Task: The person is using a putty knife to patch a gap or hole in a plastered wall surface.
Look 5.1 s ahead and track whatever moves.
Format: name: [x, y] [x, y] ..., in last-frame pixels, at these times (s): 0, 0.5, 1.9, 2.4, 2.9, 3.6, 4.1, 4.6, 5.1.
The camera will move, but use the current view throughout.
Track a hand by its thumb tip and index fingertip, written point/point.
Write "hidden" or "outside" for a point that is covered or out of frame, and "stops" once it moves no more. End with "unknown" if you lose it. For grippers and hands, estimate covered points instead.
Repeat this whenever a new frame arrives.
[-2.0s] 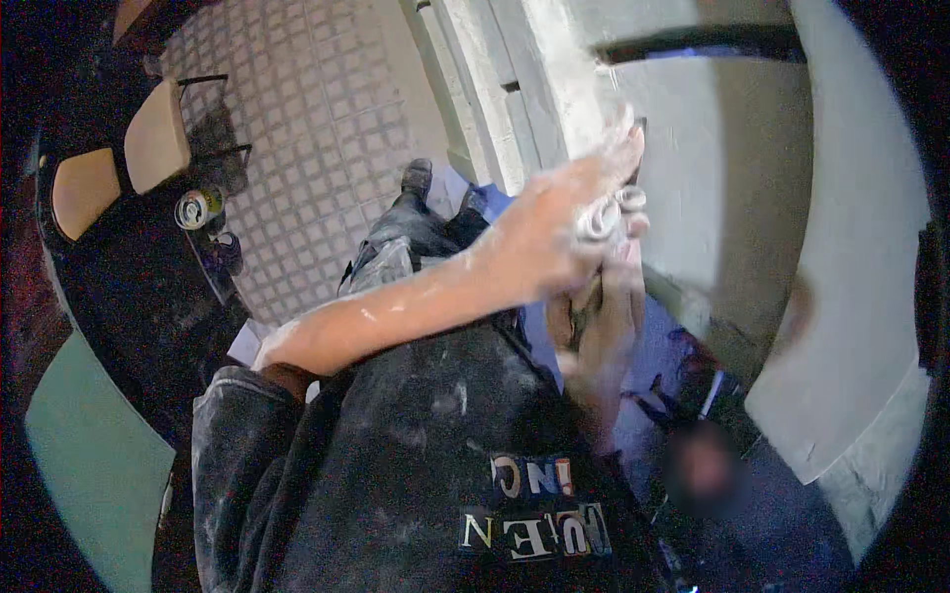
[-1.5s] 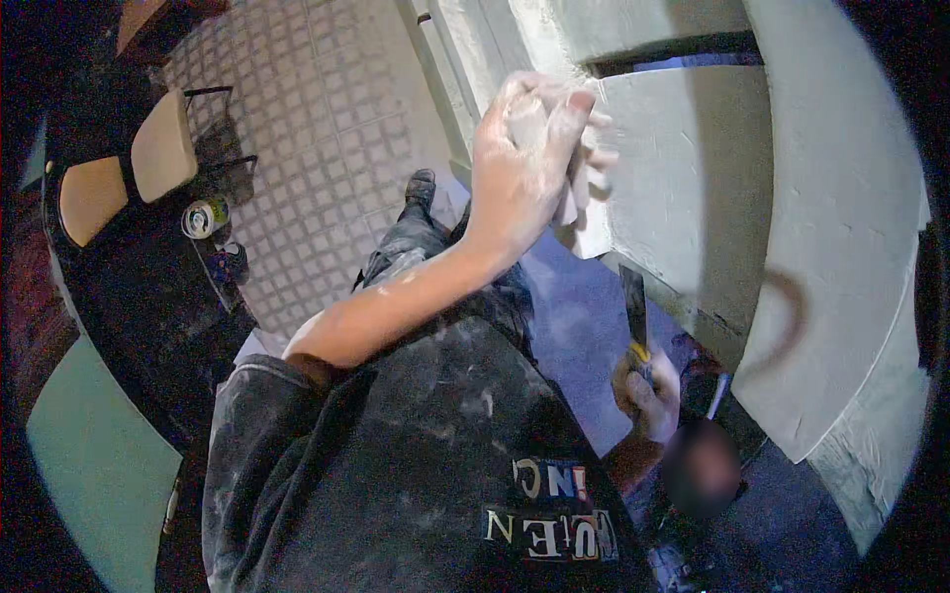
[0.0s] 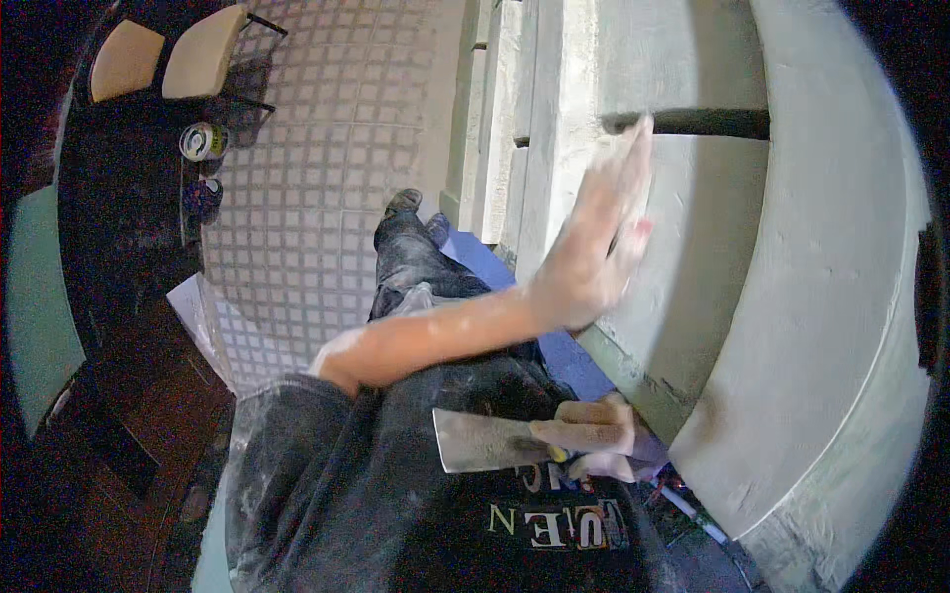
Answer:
putty knife with yellow and black handle: [546, 445] [544, 471] [542, 438] [547, 449] [550, 439] [549, 418] [551, 419] [530, 440] [526, 445]
rolled sandpaper: [638, 211] [638, 231] [614, 278] [646, 242] [645, 188] [601, 281] [633, 171] [615, 127] [644, 179]
left hand: [646, 221]/[644, 133] [646, 245]/[665, 152] [625, 230]/[644, 163] [651, 197]/[672, 122] [655, 158]/[672, 83] [609, 253]/[614, 197] [640, 176]/[625, 89] [641, 169]/[612, 66] [681, 256]/[643, 106]
right hand: [566, 480]/[521, 423] [580, 499]/[531, 448] [550, 479]/[533, 444] [551, 485]/[534, 446] [561, 488]/[545, 434] [561, 468]/[537, 404] [540, 462]/[507, 393] [556, 473]/[528, 407] [531, 487]/[505, 413]

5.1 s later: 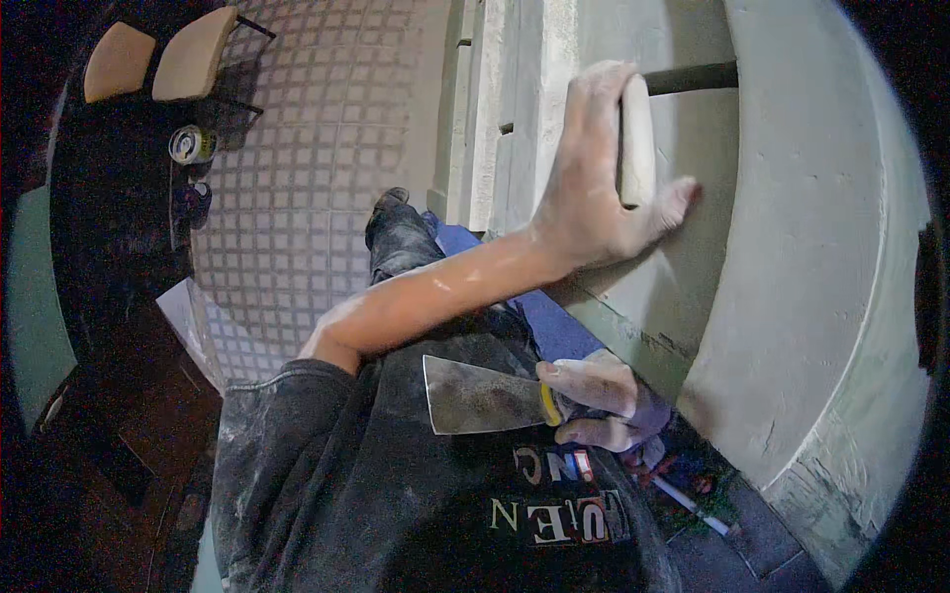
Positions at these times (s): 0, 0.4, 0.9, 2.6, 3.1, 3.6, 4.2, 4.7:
putty knife with yellow and black handle: [545, 403] [548, 410] [560, 409] [555, 412] [558, 418] [560, 422] [556, 424] [555, 429]
rolled sandpaper: [637, 141] [665, 205] [675, 200] [625, 288] [639, 283] [649, 265] [682, 165] [675, 204]
left hand: [676, 210]/[631, 77] [676, 241]/[682, 111] [673, 224]/[686, 117] [640, 282]/[679, 194] [646, 283]/[678, 199] [657, 259]/[693, 174] [690, 213]/[697, 80] [678, 265]/[688, 123]
right hand: [552, 451]/[523, 368] [558, 454]/[523, 378] [566, 440]/[541, 370] [572, 444]/[540, 382] [569, 447]/[537, 381] [578, 450]/[541, 397] [582, 440]/[551, 387] [585, 445]/[551, 391]

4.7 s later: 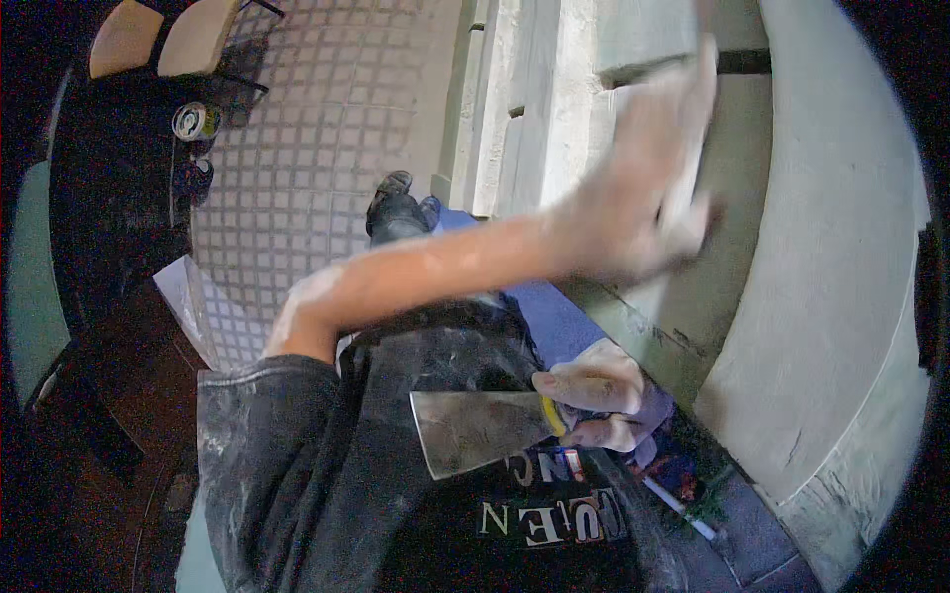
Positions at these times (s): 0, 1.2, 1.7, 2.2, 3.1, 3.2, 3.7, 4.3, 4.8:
putty knife with yellow and black handle: [546, 415] [540, 414] [530, 413] [522, 405] [526, 336] [534, 328] [549, 323] [555, 387] [553, 418]
rolled sandpaper: [686, 170] [690, 253] [689, 194] [687, 165] [450, 186] [410, 196] [432, 203] [486, 304] [533, 388]
left hand: [688, 241]/[699, 83] [695, 279]/[739, 153] [698, 238]/[729, 119] [700, 209]/[728, 93] [470, 174]/[492, 175] [422, 170]/[448, 177] [362, 161]/[441, 162] [481, 246]/[518, 290] [547, 411]/[565, 359]
right hand: [579, 435]/[544, 371] [558, 436]/[512, 380] [533, 443]/[491, 369] [538, 433]/[502, 364] [514, 374]/[518, 301] [522, 360]/[517, 298] [551, 339]/[530, 296] [548, 413]/[556, 362] [539, 430]/[556, 396]

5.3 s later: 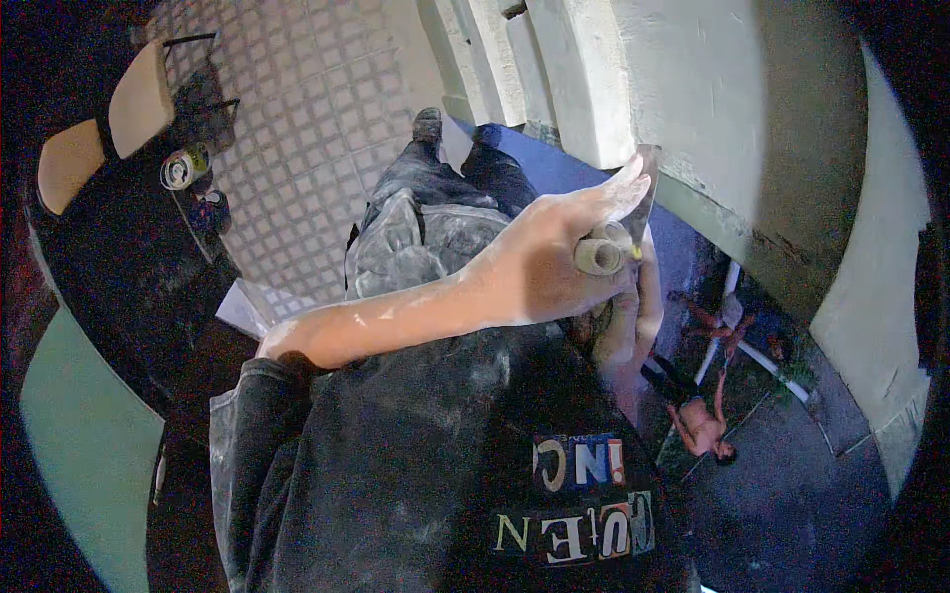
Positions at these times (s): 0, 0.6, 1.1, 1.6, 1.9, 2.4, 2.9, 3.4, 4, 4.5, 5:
putty knife with yellow and black handle: [637, 251] [624, 228] [613, 233] [590, 200] [596, 197] [591, 207] [583, 187] [576, 168] [569, 107] [595, 200] [608, 194]
rolled sandpaper: [603, 252] [591, 242] [576, 240] [562, 203] [567, 198] [562, 206] [555, 188] [544, 164] [538, 112] [564, 197] [572, 195]
left hand: [622, 271]/[647, 218] [612, 265]/[639, 167] [595, 262]/[625, 168] [579, 230]/[599, 128] [577, 218]/[604, 122] [579, 216]/[601, 122] [577, 208]/[603, 129] [559, 176]/[577, 88] [558, 126]/[564, 47] [594, 191]/[614, 123] [597, 215]/[617, 129]
right hand: [627, 270]/[633, 223] [618, 253]/[619, 208] [599, 253]/[611, 212] [579, 234]/[602, 189] [574, 227]/[603, 182] [576, 228]/[597, 181] [563, 224]/[586, 175] [570, 194]/[585, 148] [552, 153]/[579, 117] [588, 223]/[602, 176] [603, 218]/[616, 179]

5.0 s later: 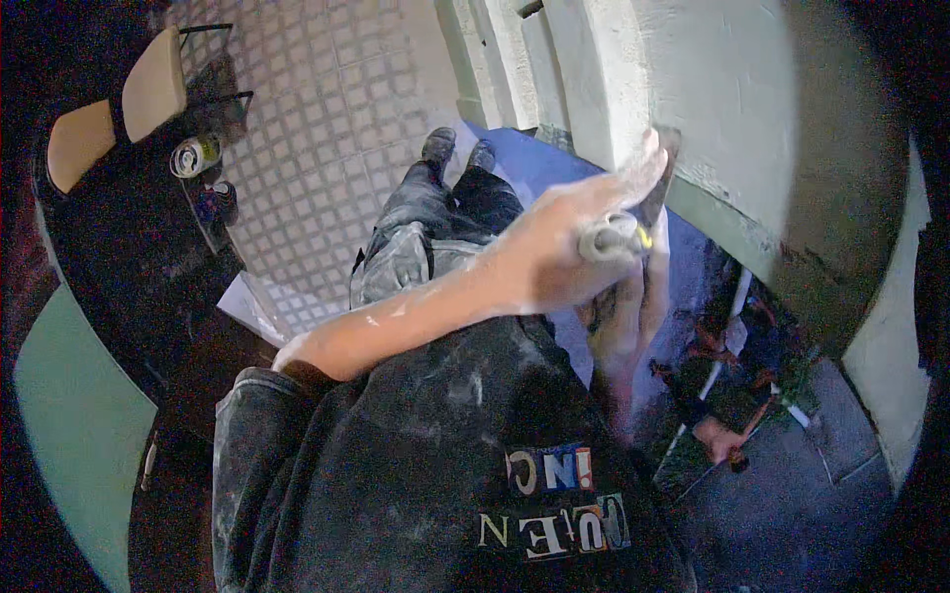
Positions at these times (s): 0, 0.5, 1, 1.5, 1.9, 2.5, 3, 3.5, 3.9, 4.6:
putty knife with yellow and black handle: [644, 236] [637, 258] [623, 232] [627, 253] [624, 249] [618, 254] [617, 254] [619, 284] [643, 311] [655, 300]
rolled sandpaper: [609, 237] [600, 253] [596, 226] [595, 250] [592, 240] [590, 246] [592, 248] [569, 193] [601, 245] [603, 234]
left hand: [632, 260]/[665, 168] [619, 267]/[653, 168] [610, 246]/[653, 156] [613, 270]/[650, 177] [601, 246]/[648, 166] [599, 261]/[649, 176] [603, 269]/[653, 187] [585, 221]/[632, 126] [606, 235]/[695, 174] [602, 235]/[657, 143]
right hand: [635, 261]/[651, 216] [625, 278]/[636, 228] [608, 269]/[627, 222] [614, 272]/[626, 224] [611, 254]/[622, 213] [608, 270]/[628, 226] [596, 282]/[626, 235] [588, 302]/[623, 255] [611, 338]/[657, 279] [625, 325]/[662, 250]

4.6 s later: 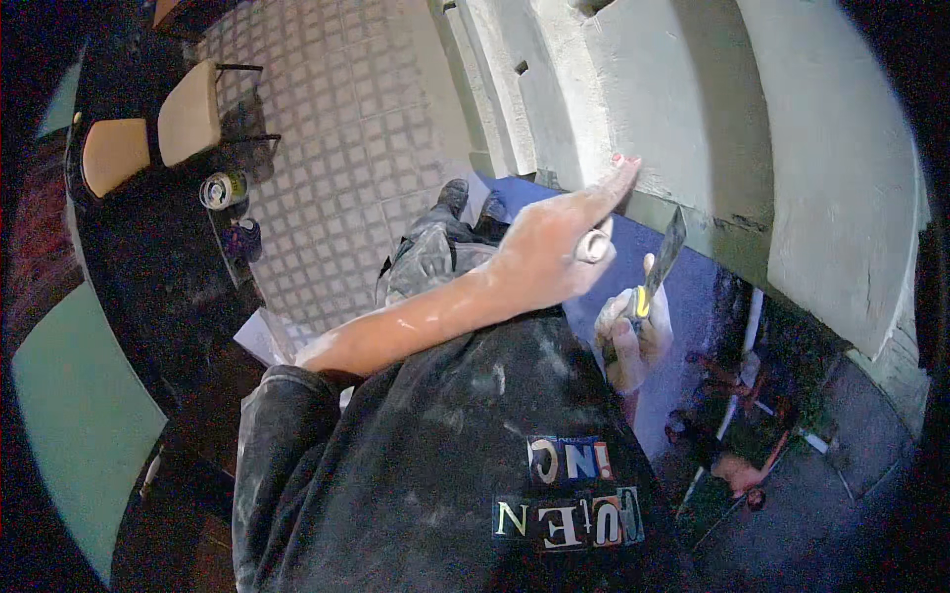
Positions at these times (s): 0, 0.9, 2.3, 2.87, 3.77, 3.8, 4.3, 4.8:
putty knife with yellow and black handle: [643, 299] [622, 240] [610, 173] [620, 208] [630, 204] [628, 202] [607, 124] [612, 107]
rolled sandpaper: [594, 245] [585, 228] [598, 147] [609, 175] [607, 181] [606, 185] [587, 106] [585, 91]
left hand: [594, 248]/[628, 167] [599, 238]/[633, 166] [610, 167]/[624, 105] [619, 198]/[639, 127] [629, 195]/[636, 126] [627, 201]/[636, 131] [607, 138]/[609, 76] [609, 113]/[608, 54]
right hand: [619, 319]/[646, 260] [618, 254]/[624, 216] [608, 172]/[606, 139] [606, 201]/[603, 164] [629, 196]/[628, 157] [627, 198]/[629, 156] [593, 126]/[603, 89] [601, 112]/[599, 88]

